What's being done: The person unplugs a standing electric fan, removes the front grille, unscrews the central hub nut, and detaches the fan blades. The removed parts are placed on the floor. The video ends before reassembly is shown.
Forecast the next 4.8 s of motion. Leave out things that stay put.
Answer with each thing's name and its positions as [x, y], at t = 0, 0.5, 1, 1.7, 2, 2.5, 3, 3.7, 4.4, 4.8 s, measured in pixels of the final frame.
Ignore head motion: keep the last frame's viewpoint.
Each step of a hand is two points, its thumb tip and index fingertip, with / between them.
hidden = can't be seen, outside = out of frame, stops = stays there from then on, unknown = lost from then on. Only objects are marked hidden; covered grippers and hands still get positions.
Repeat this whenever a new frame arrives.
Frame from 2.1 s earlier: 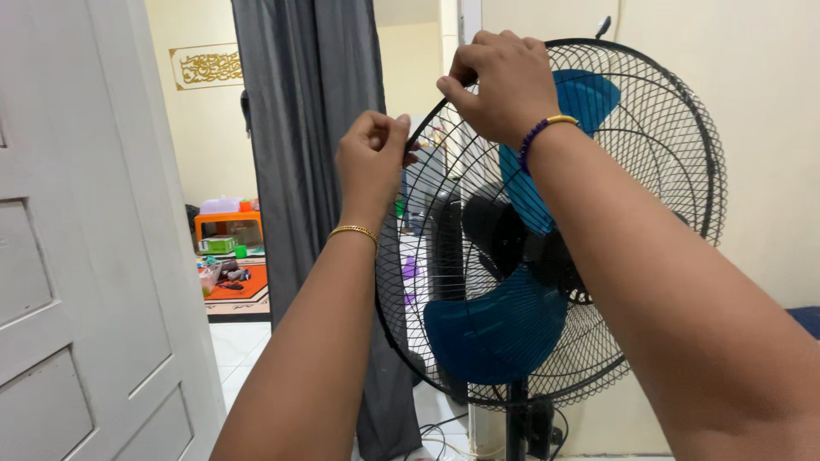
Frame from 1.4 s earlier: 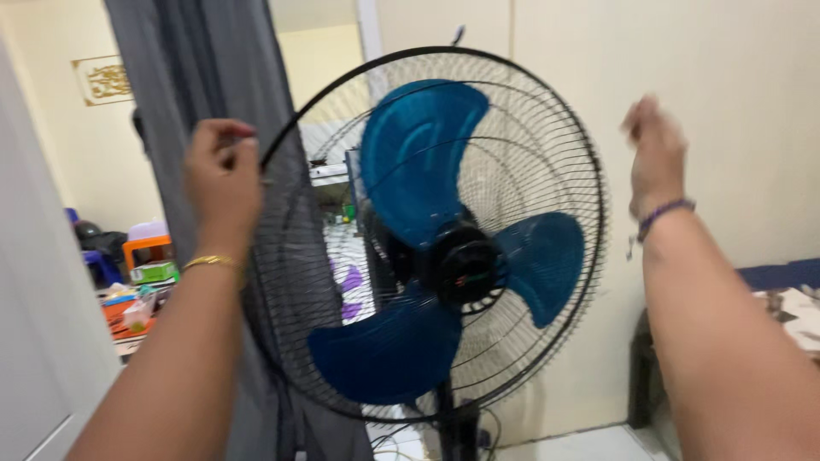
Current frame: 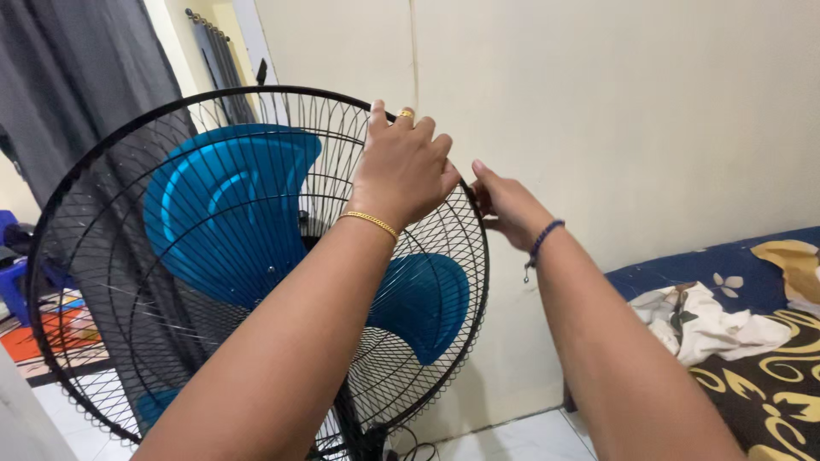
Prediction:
left hand: [446, 162]/[431, 157] [445, 161]/[430, 155] [447, 163]/[433, 157] [460, 164]/[444, 158] [476, 186]/[475, 190] [469, 183]/[470, 188] [471, 196]/[467, 197] [504, 170]/[480, 177] [458, 158]/[434, 157] [456, 159]/[437, 156]
right hand: [473, 165]/[467, 197] [469, 162]/[468, 196] [484, 170]/[471, 199] [445, 259]/[462, 215] [441, 260]/[466, 220] [442, 260]/[464, 222] [444, 264]/[464, 218] [442, 261]/[462, 218] [481, 177]/[473, 206] [457, 168]/[465, 201]

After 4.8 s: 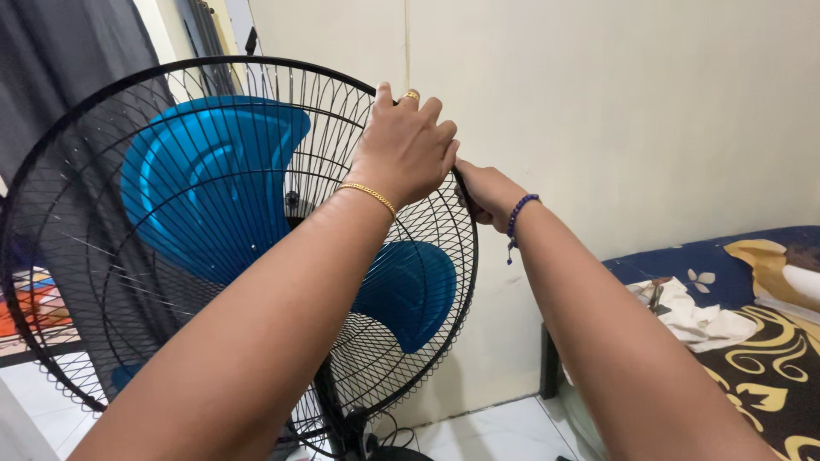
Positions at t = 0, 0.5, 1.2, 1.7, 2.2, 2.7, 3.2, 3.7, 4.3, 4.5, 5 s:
black wire front fan grille: [241, 269] [258, 262] [263, 264] [260, 266] [256, 263] [260, 260] [265, 256] [289, 248] [309, 269] [327, 266] [341, 260]
left hand: [456, 144]/[436, 141] [454, 148]/[438, 146] [452, 150]/[439, 143] [455, 151]/[442, 139] [444, 145]/[434, 141] [445, 144]/[433, 142] [446, 141]/[435, 136] [463, 141]/[455, 132] [73, 296]/[50, 275] [133, 341]/[118, 319] [166, 342]/[163, 316]
right hand: [454, 155]/[460, 189] [450, 172]/[463, 187] [456, 159]/[458, 182] [454, 155]/[462, 170] [480, 179]/[462, 183] [481, 180]/[464, 180] [483, 169]/[468, 179] [445, 257]/[483, 209] [469, 237]/[498, 198] [471, 231]/[499, 195] [476, 285]/[516, 269]

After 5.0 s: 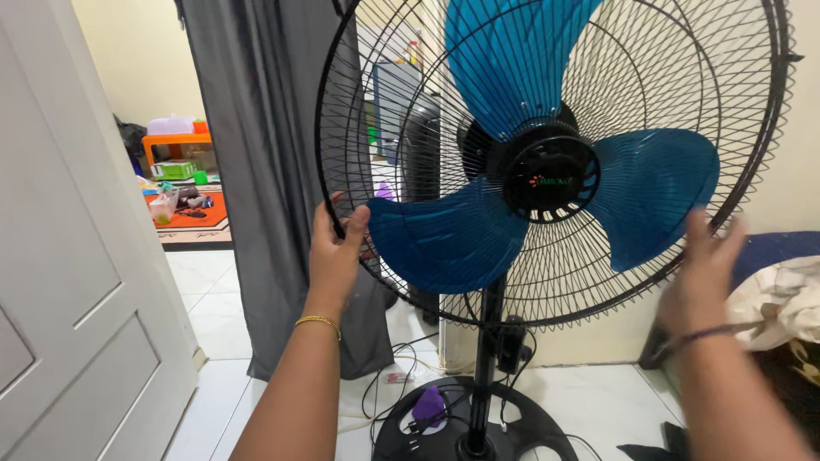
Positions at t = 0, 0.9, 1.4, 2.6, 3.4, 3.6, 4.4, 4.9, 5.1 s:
black wire front fan grille: [548, 156] [548, 155] [548, 153] [537, 157] [511, 159] [509, 160] [506, 155] [501, 152] [501, 152]
left hand: [364, 210]/[345, 193] [327, 225]/[344, 237] [314, 210]/[338, 225] [378, 209]/[329, 195] [364, 210]/[321, 199] [364, 210]/[322, 200] [361, 212]/[319, 203] [353, 211]/[317, 202] [353, 210]/[317, 201]
right hand: [701, 207]/[737, 203] [609, 279]/[603, 280] [611, 279]/[605, 277] [609, 280]/[603, 280] [607, 307]/[571, 308] [596, 312]/[561, 317] [665, 288]/[636, 274] [649, 256]/[638, 269] [641, 255]/[644, 274]

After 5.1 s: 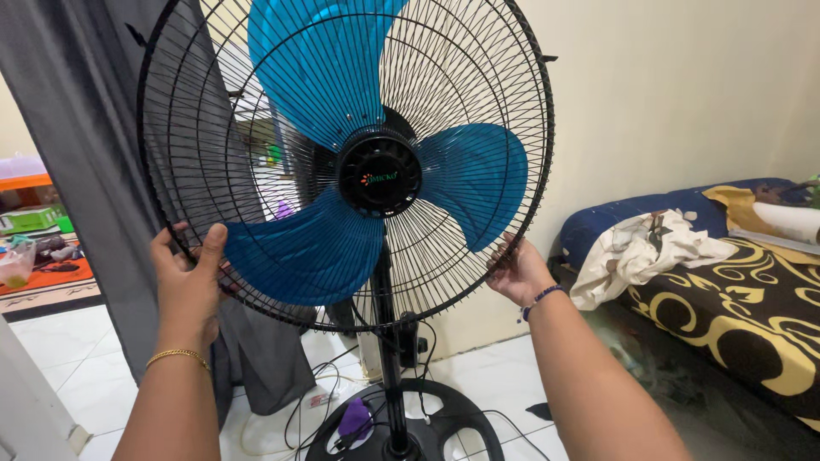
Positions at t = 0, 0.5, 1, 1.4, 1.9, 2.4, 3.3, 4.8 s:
black wire front fan grille: [369, 156] [370, 159] [364, 160] [344, 169] [352, 162] [347, 163] [370, 165] [376, 161]
left hand: [221, 227]/[184, 224] [226, 228]/[187, 225] [216, 228]/[177, 228] [288, 230]/[251, 196] [448, 283]/[430, 194] [443, 285]/[423, 191] [404, 247]/[360, 181] [246, 206]/[147, 191]
right hand: [506, 235]/[510, 250] [512, 229]/[515, 254] [533, 227]/[504, 250] [523, 235]/[497, 253] [521, 236]/[499, 257] [517, 236]/[503, 258] [510, 234]/[510, 238] [519, 220]/[524, 220]

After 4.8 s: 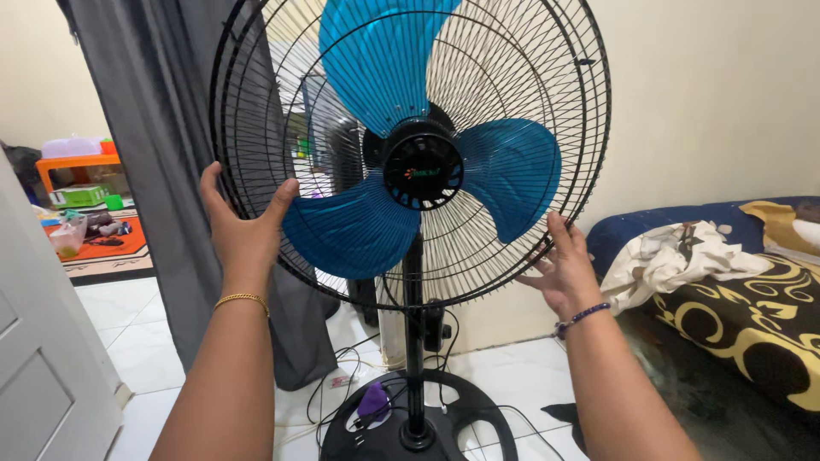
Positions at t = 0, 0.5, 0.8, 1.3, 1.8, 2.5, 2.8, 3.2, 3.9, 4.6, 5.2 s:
black wire front fan grille: [418, 151] [414, 131] [421, 129] [430, 144] [476, 183] [636, 258] [776, 354] outside outside outside outside
left hand: [298, 185]/[211, 167] [280, 178]/[205, 172] [286, 166]/[206, 166] [299, 184]/[215, 183] [350, 240]/[252, 236] [496, 306]/[435, 269] [571, 368]/[506, 301] outside/[610, 365] outside outside outside
right hand: [553, 216]/[556, 218] [573, 175]/[579, 171] [575, 172]/[580, 174] [573, 201]/[579, 208] [629, 240]/[612, 235] outside outside outside outside outside outside

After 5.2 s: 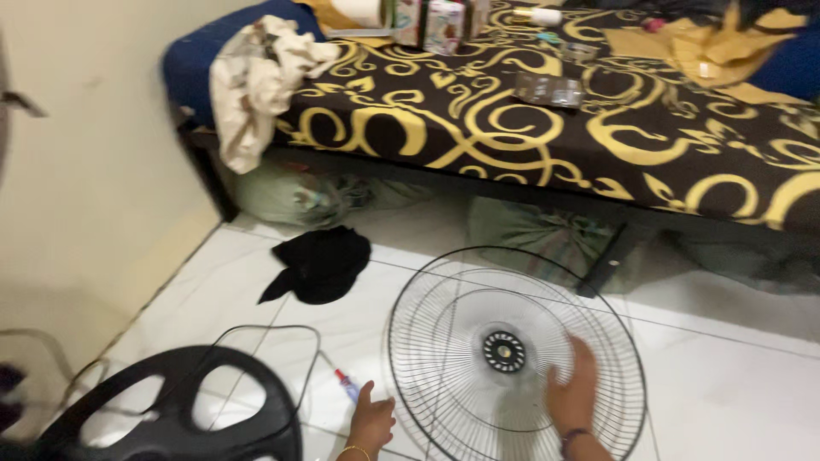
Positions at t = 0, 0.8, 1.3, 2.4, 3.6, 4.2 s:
screwdriver with red and clear blue handle: [347, 383] [347, 383] hidden [187, 222] [148, 286] [148, 286]
left hand: [393, 403]/[372, 386] [42, 456]/[61, 407] outside unknown

